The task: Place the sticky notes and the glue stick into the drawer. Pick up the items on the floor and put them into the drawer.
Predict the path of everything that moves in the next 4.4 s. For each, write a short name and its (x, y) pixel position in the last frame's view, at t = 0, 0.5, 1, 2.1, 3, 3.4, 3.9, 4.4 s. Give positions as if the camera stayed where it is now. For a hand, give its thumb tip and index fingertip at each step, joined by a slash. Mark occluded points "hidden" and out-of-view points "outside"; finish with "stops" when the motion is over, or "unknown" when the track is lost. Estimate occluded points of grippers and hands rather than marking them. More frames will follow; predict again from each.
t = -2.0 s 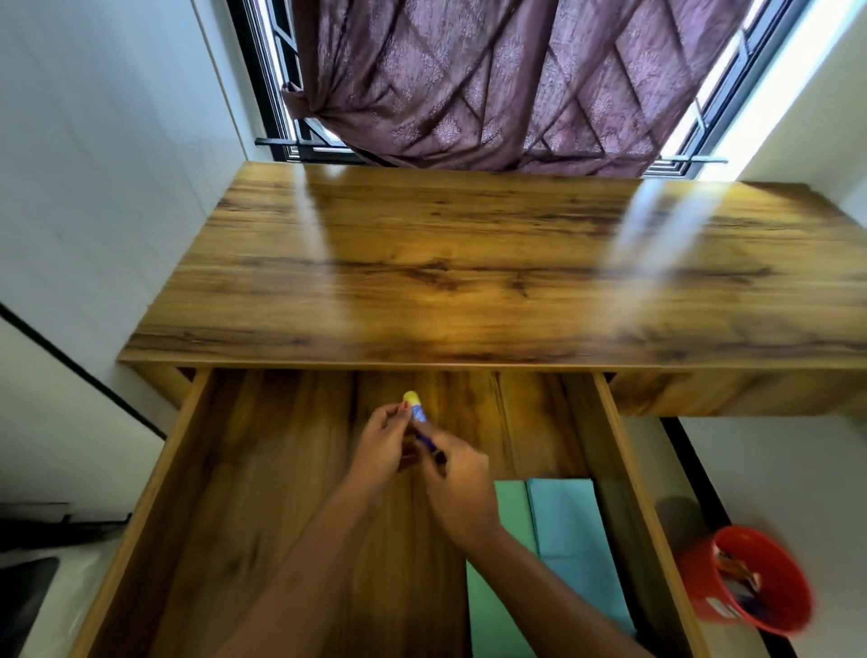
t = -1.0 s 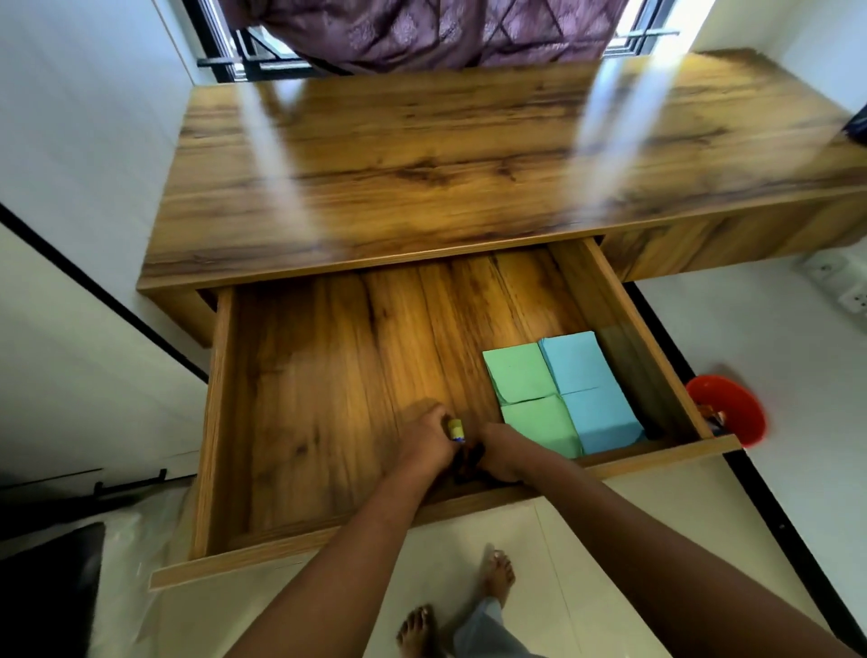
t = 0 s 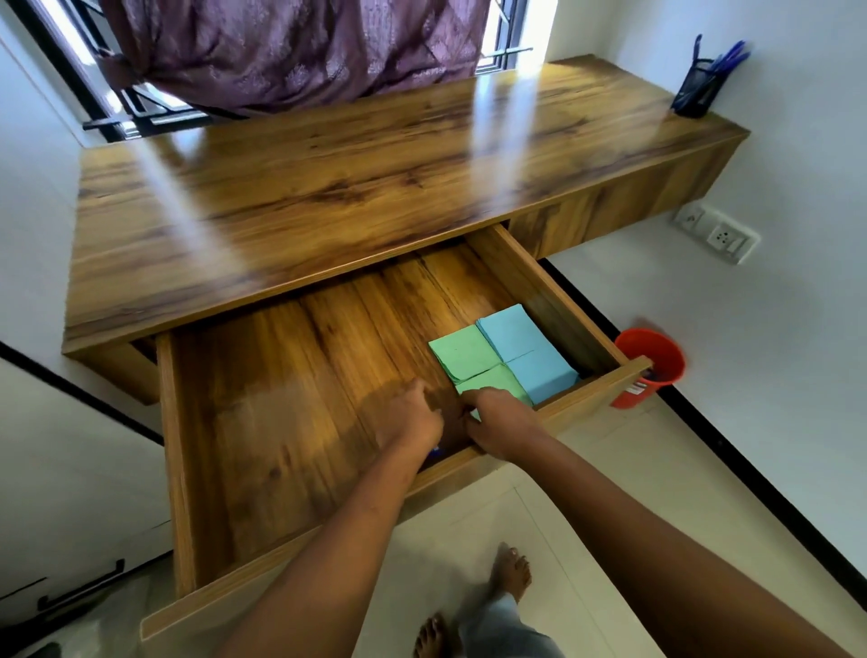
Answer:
left hand: (438, 406)/(428, 384) (638, 429)/(638, 405) outside outside outside outside outside outside
right hand: (461, 413)/(457, 406) (627, 442)/(628, 419) outside outside outside outside outside outside

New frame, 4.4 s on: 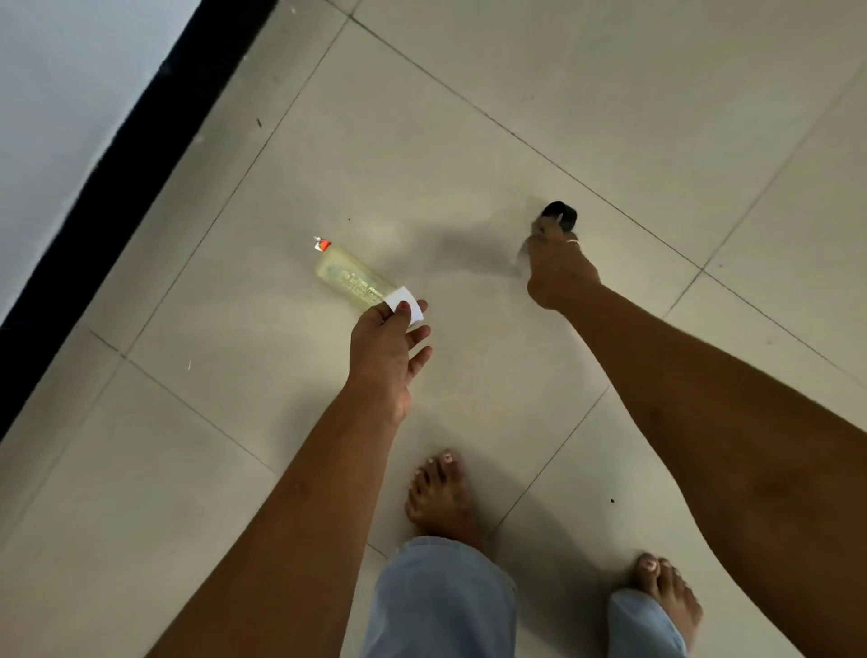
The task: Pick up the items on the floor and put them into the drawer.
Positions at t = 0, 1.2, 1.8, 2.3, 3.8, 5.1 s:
white tape roll: (404, 305) (90, 397) (279, 416) (172, 480) hidden hidden
black tape roll: (558, 217) (225, 422) (341, 434) (287, 486) hidden hidden
pale yellow plastic case: (360, 282) (360, 282) (364, 285) (298, 322) hidden hidden
left hand: (403, 307)/(415, 300) (133, 374)/(191, 368) (295, 403)/(315, 398) (214, 461)/(227, 455) unknown
right hand: (546, 272)/(540, 244) (258, 331)/(236, 336) (368, 319)/(381, 277) (292, 361)/(305, 318) unknown

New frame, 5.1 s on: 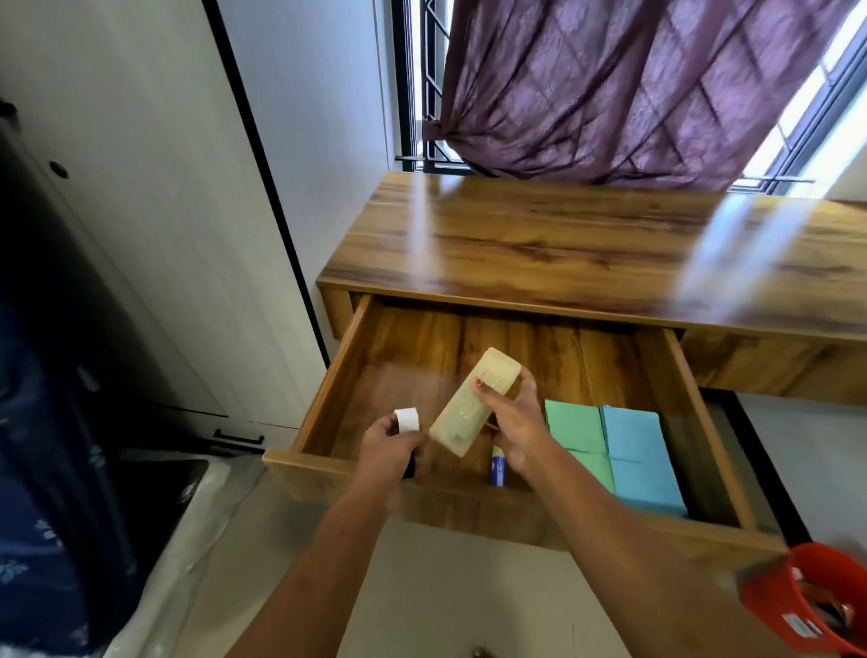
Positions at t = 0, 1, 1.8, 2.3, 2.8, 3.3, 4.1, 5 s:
white tape roll: (406, 421) (378, 383) (420, 375) (497, 394) (528, 396) stops
black tape roll: (409, 464) (374, 414) hidden hidden (486, 394) (496, 401) (489, 396) (486, 393)
pale yellow plastic case: (475, 400) (409, 430) stops
left hand: (423, 432)/(403, 415) (385, 391)/(385, 387) (419, 379)/(428, 377) (478, 395)/(477, 381) (483, 411)/(490, 389) (493, 409)/(500, 382) (486, 407)/(494, 371) (471, 456)/(470, 423)
right hand: (472, 387)/(508, 364) (405, 417)/(428, 390) (430, 374)/(440, 366) (499, 398)/(508, 392) (535, 397)/(535, 389) (518, 400)/(524, 386) (513, 407)/(533, 379) (496, 449)/(520, 409)

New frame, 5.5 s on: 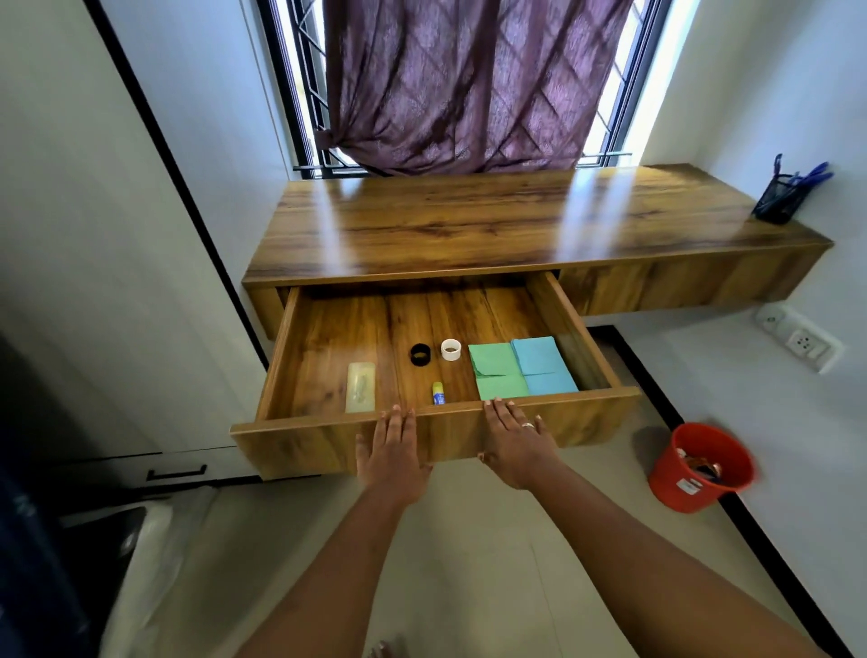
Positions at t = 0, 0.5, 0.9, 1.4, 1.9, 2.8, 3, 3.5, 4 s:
wooden drawer: (433, 366) (434, 367) (437, 364) (427, 337) (418, 305) (419, 301) (419, 299) (416, 289) (419, 290)
left hand: (433, 455)/(408, 402) (428, 466)/(400, 406) (420, 458)/(402, 403) (408, 397)/(400, 354) (396, 340)/(398, 305) (400, 316)/(395, 256) (397, 305)/(397, 255) (387, 281)/(397, 255) (394, 263)/(393, 259)
right hand: (477, 449)/(488, 397) (501, 456)/(492, 400) (498, 433)/(488, 397) (485, 385)/(477, 350) (468, 342)/(464, 302) (465, 306)/(453, 254) (464, 287)/(452, 253) (461, 270)/(453, 252) (455, 262)/(451, 256)

